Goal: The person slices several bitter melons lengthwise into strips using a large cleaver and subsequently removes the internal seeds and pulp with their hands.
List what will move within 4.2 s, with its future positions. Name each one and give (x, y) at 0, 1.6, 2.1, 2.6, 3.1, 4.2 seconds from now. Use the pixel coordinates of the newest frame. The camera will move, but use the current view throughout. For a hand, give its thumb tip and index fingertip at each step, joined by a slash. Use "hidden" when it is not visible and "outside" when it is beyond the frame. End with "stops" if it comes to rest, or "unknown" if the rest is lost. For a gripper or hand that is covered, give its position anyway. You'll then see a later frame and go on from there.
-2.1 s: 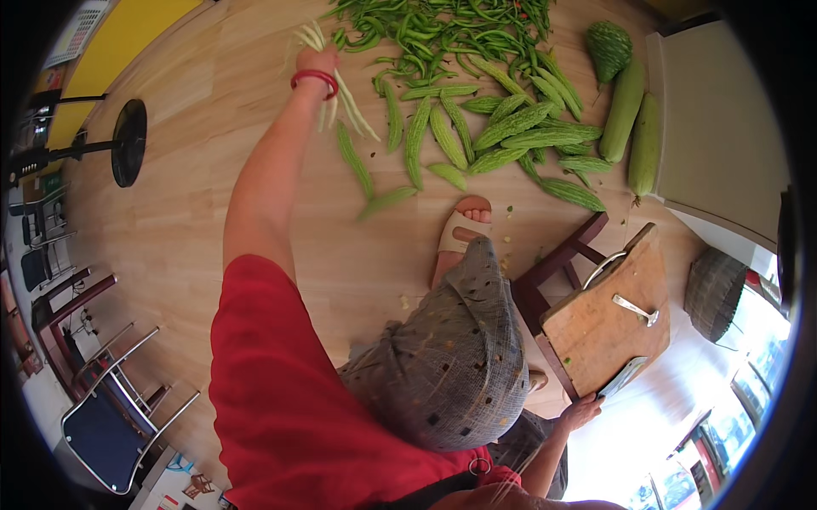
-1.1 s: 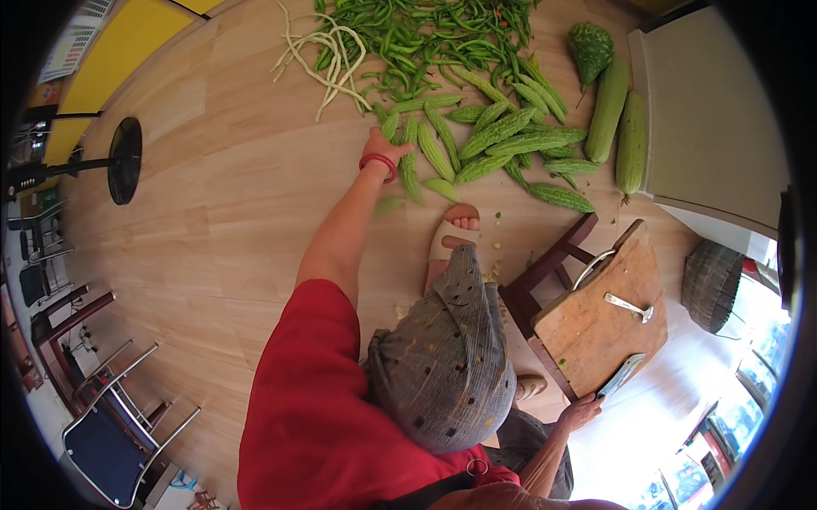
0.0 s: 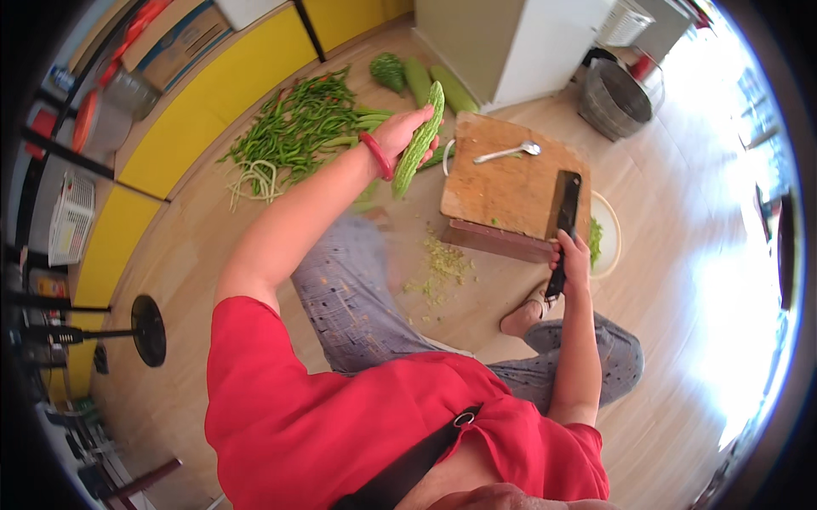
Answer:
large cleaver with black handle: (566, 217) (445, 202) (400, 243) (401, 237) (411, 224) (425, 262)
long slender bitter melon: (420, 140) (409, 213) (377, 204) (377, 204) (388, 228) (409, 202)
left hand: (431, 109)/(443, 125) (408, 218)/(408, 218) (367, 191)/(380, 201) (385, 204)/(393, 206) (378, 206)/(389, 216) (399, 180)/(412, 192)
right hand: (561, 230)/(560, 238) (458, 244)/(459, 224) (434, 287)/(434, 254) (433, 287)/(433, 250) (426, 264)/(430, 242) (447, 306)/(456, 277)

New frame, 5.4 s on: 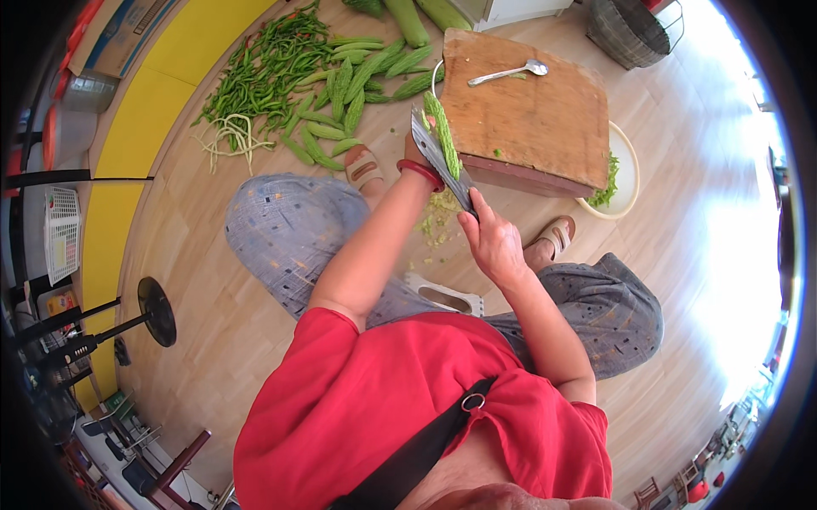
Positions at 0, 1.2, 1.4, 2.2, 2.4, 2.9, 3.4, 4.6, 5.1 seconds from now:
large cleaver with black handle: (442, 163) (485, 103) (536, 105) (498, 106) (484, 113) (437, 113) (406, 130) (425, 157) (394, 188)
long slender bitter melon: (443, 134) (476, 164) (491, 140) (503, 133) stops
short pale bitter melon: (345, 145) (345, 145) (345, 145) (345, 145) (349, 144) (350, 104) (347, 115) (381, 148) (379, 145)
left hand: (425, 117)/(438, 124) (485, 140)/(494, 148) (496, 119)/(502, 130) (344, 152)/(343, 151) (345, 155)/(344, 148) (349, 114)/(358, 105) (362, 117)/(352, 104) (364, 124)/(387, 124) (356, 120)/(379, 133)
right hand: (462, 219)/(476, 192) (502, 145)/(501, 151) (541, 125)/(533, 145) (515, 146)/(507, 173) (502, 151)/(498, 177) (456, 150)/(452, 146) (426, 183)/(430, 167) (445, 199)/(441, 194) (427, 239)/(436, 209)

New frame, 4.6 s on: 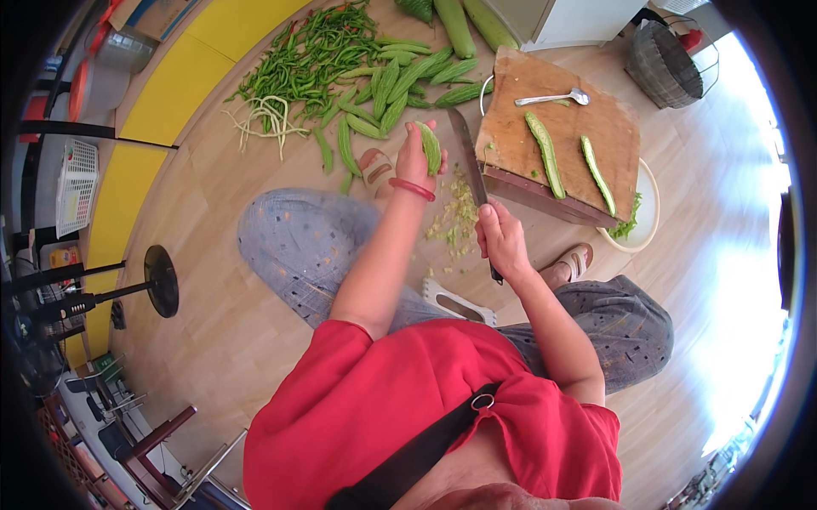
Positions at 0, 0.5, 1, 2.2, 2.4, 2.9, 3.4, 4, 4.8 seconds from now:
large cleaver with black handle: (468, 163) (434, 189) (445, 186) (516, 133) (554, 136) (584, 144) (539, 143) (564, 137) (521, 159)
short pale bitter melon: (430, 148) (425, 144) (437, 143) (532, 156) (537, 156) (549, 157) stops
left hand: (412, 123)/(433, 126) (403, 118)/(423, 134) (409, 118)/(433, 134) (512, 144)/(524, 160) (523, 117)/(528, 133) (487, 148)/(483, 139) (464, 156)/(466, 138) (316, 197)/(313, 199) (343, 162)/(346, 151)
right hand: (484, 207)/(478, 202) (462, 244)/(472, 215) (468, 243)/(478, 217) (527, 182)/(531, 176) (555, 167)/(550, 168) (587, 167)/(570, 184) (555, 176)/(549, 198) (576, 169)/(565, 188) (533, 196)/(527, 218)

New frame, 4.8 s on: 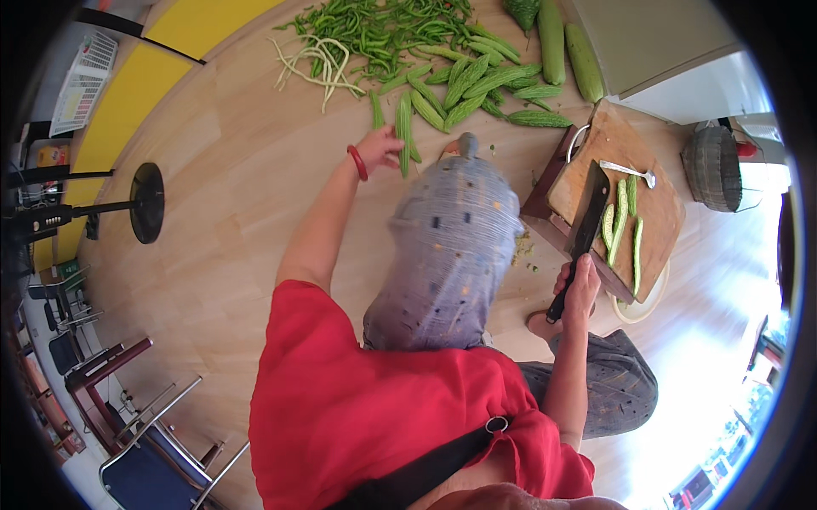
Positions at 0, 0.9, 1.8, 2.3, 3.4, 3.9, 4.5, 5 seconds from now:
large cleaver with black handle: (587, 217) (558, 213) (573, 211) (597, 222) (540, 221) (527, 222) (528, 220) (540, 209)
medium green bitter melon: hidden (533, 145) (522, 168) (560, 214) (527, 155) (514, 153) (522, 161) (543, 173)
left hand: (404, 144)/(408, 133) (532, 184)/(530, 192) (537, 149)/(542, 163) (558, 221)/(570, 210) (522, 131)/(532, 152) (506, 121)/(519, 147) (516, 132)/(522, 154) (538, 147)/(542, 159)
right hand: (587, 253)/(572, 269) (556, 280)/(567, 253) (568, 262)/(549, 267) (587, 259)/(566, 266) (542, 286)/(551, 258) (533, 287)/(545, 259) (529, 287)/(547, 260) (535, 271)/(551, 249)

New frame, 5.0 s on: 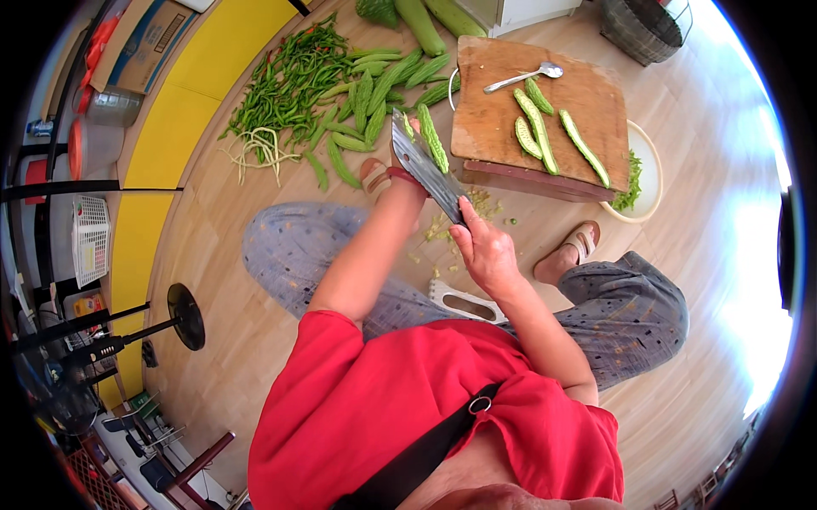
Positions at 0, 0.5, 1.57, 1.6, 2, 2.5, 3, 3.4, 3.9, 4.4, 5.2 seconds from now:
large cleaver with black handle: (426, 172) (480, 118) (580, 133) (582, 132) (599, 143) (600, 140) (594, 139) (558, 132) (523, 131) (430, 136) (402, 149)
medium green bitter melon: (433, 138) (475, 165) (472, 238) (472, 238) (484, 233) (472, 227) (523, 104) (522, 119) stops
large curved bitter melon: (341, 164) (341, 164) (341, 164) (341, 164) (341, 164) (341, 164) (341, 164) (341, 164) (339, 158) (334, 124) (379, 174)
left hand: (412, 120)/(422, 127) (465, 129)/(478, 123) (473, 218)/(468, 224) (474, 228)/(468, 233) (476, 240)/(474, 234) (476, 240)/(480, 225) (525, 113)/(517, 90) (369, 150)/(367, 153) (351, 172)/(339, 172) (343, 114)/(346, 113) (372, 189)/(377, 166)
right hand: (454, 230)/(466, 202) (499, 172)/(505, 156) (586, 164)/(563, 179) (587, 165)/(565, 179) (601, 183)/(576, 198) (598, 175)/(576, 187) (597, 176)/(574, 190) (568, 175)/(549, 190) (533, 178)/(519, 187) (456, 186)/(459, 172) (423, 185)/(428, 194)

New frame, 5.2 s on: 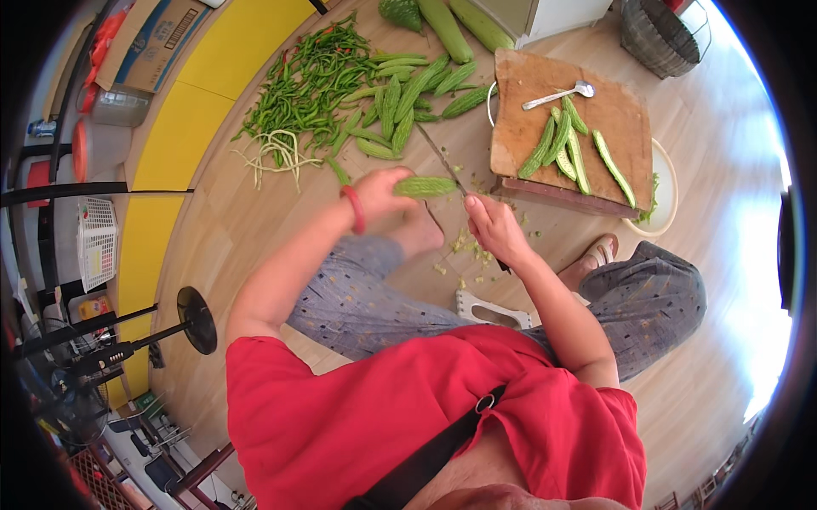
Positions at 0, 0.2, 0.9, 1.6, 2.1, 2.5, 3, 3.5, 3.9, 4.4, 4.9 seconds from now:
large cleaver with black handle: (444, 163) (469, 157) (460, 166) (454, 176) (487, 171) (528, 155) (527, 148) (477, 202) stops
large curved bitter melon: (423, 187) (402, 153) (394, 148) (414, 165) (463, 205) (528, 251) (500, 195) (457, 137) (458, 136) (452, 137) (460, 142)
left hand: (412, 201)/(415, 177) (412, 157)/(412, 153) (391, 133)/(378, 132) (433, 170)/(417, 153) (459, 209)/(452, 181) (473, 286)/(494, 226) (473, 181)/(495, 198) (431, 124)/(455, 140) (441, 126)/(452, 132) (431, 124)/(444, 132) (440, 127)/(453, 133)
right hand: (467, 201)/(467, 208) (487, 182)/(477, 204) (482, 207)/(466, 207) (476, 203)/(469, 227) (512, 186)/(487, 212) (561, 171)/(530, 187) (541, 176)/(523, 199) (509, 259)/(509, 233) stops

